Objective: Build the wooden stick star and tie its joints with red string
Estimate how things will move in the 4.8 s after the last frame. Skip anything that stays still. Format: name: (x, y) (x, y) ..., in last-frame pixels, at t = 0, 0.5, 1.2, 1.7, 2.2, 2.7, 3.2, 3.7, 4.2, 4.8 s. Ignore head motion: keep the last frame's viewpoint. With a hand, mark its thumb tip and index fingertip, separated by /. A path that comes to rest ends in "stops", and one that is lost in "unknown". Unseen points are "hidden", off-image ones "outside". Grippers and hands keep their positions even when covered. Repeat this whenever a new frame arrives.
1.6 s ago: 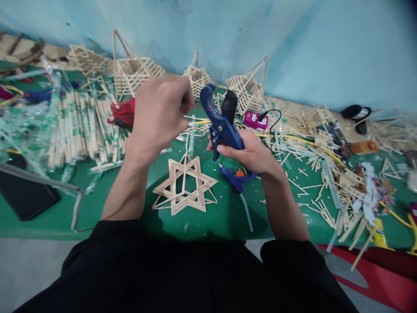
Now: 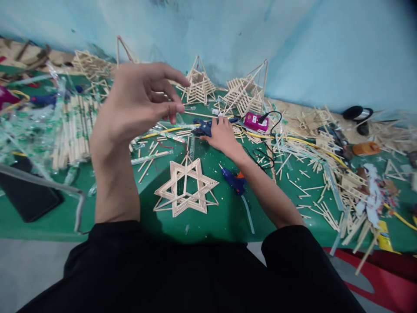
short red string: (183, 116) (198, 131) (199, 171) (213, 175) (198, 176) (201, 173) hidden hidden hidden (204, 174)
left hand: (192, 109)/(193, 88) (211, 130)/(209, 111) (171, 166)/(174, 161) (148, 190)/(154, 185) (194, 182)/(190, 178) (181, 181)/(180, 169) (170, 196)/(171, 184) (166, 194)/(164, 187) (164, 195)/(160, 187) (161, 197)/(157, 189)
right hand: (203, 136)/(215, 120) (186, 128)/(194, 130) (212, 171)/(211, 179) (220, 174)/(217, 181) (203, 176)/(204, 183) (203, 171)/(205, 178) (214, 177)/(212, 182) (211, 175)/(210, 182) stops

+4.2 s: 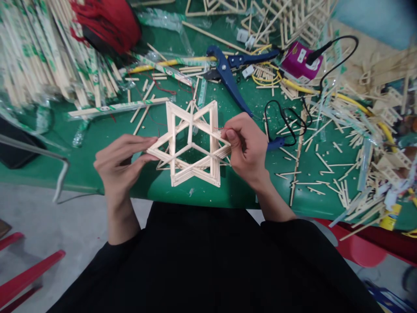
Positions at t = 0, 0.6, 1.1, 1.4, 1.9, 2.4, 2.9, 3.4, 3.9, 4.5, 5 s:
short red string: hidden (218, 129) (216, 132) (214, 134) (209, 139) (196, 147) (188, 155) (193, 148) (199, 147) (201, 141) (201, 142)
left hand: (161, 154)/(155, 143) (157, 156)/(150, 145) (160, 158)/(149, 150) (150, 151)/(156, 146) (159, 144)/(157, 147) (159, 145)/(157, 147) (161, 144)/(159, 148) (167, 145)/(165, 143) (202, 154)/(204, 131) (199, 144)/(210, 134) (189, 139)/(208, 132)
right hand: (229, 130)/(222, 141) (230, 128)/(222, 139) (227, 129)/(222, 141) (226, 128)/(221, 141) (237, 133)/(215, 147) (211, 139)/(209, 152) (203, 151)/(195, 161) (204, 148)/(199, 161) (208, 145)/(203, 160) (209, 138)/(205, 155) (209, 136)/(211, 157)

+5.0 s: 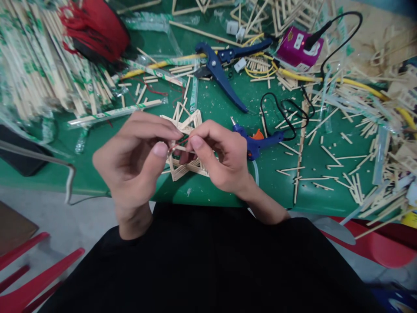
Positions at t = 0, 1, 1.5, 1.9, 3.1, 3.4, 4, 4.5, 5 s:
short red string: (179, 144) (186, 137) (189, 143) (191, 144) (194, 140) (191, 142) (171, 143) stops
left hand: (166, 142)/(180, 134) (186, 137)/(196, 129) (183, 137)/(195, 133) (182, 136)/(195, 134) (182, 136)/(198, 135) (180, 135)/(198, 137) (169, 135)/(190, 138) (160, 136)/(169, 128) (157, 138)/(162, 130)
right hand: (187, 138)/(193, 158) (187, 135)/(188, 144) (192, 138)/(191, 144) (195, 139)/(194, 146) (203, 134)/(202, 142) (205, 125)/(192, 124) (215, 126)/(204, 132) (223, 128)/(213, 134) (226, 130)/(215, 136)

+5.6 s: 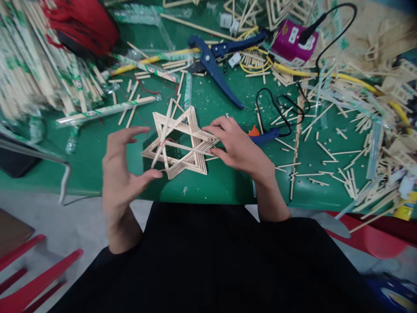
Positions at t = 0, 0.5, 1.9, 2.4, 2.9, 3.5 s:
wooden stick star: (180, 143) (180, 142) (177, 142) (170, 142) (162, 144) (169, 143)
short red string: (166, 143) (166, 147) (152, 147) (143, 151) (127, 163) (144, 152)
right hand: (207, 149)/(200, 133) (208, 144)/(202, 140) (209, 147)/(200, 137) (203, 154)/(196, 144) (197, 159)/(194, 151) (200, 154)/(190, 142)

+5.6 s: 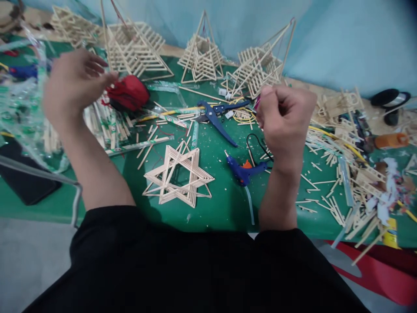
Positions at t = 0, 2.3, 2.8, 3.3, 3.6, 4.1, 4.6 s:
red and black pouch: (128, 93) hidden hidden (38, 103) stops
long red string: hidden hidden hidden (245, 116) (226, 106) (202, 85) (216, 112)
right hand: (259, 77)/(264, 119) (205, 61)/(200, 99) (283, 71)/(269, 105) (253, 86)/(244, 121) (246, 88)/(248, 120) (247, 103)/(256, 121) (218, 98)/(222, 123)

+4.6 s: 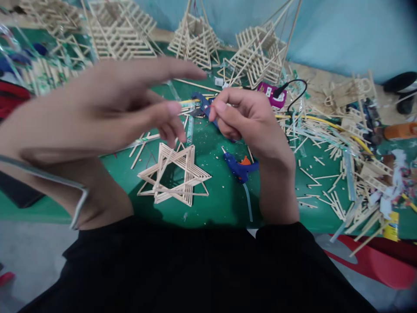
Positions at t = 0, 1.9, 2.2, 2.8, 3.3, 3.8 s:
long red string: (205, 109) (159, 76) (145, 70) (161, 90) (166, 103) (167, 100)
left hand: (108, 58)/(113, 7) (186, 91)/(174, 52) (165, 88)/(160, 41) (171, 116)/(178, 73) (171, 123)/(177, 94) (170, 117)/(169, 88)
right hand: (205, 93)/(213, 121) (214, 134)/(222, 97) (219, 130)/(216, 93) (227, 132)/(200, 117) (211, 132)/(198, 124) (208, 136)/(203, 126)

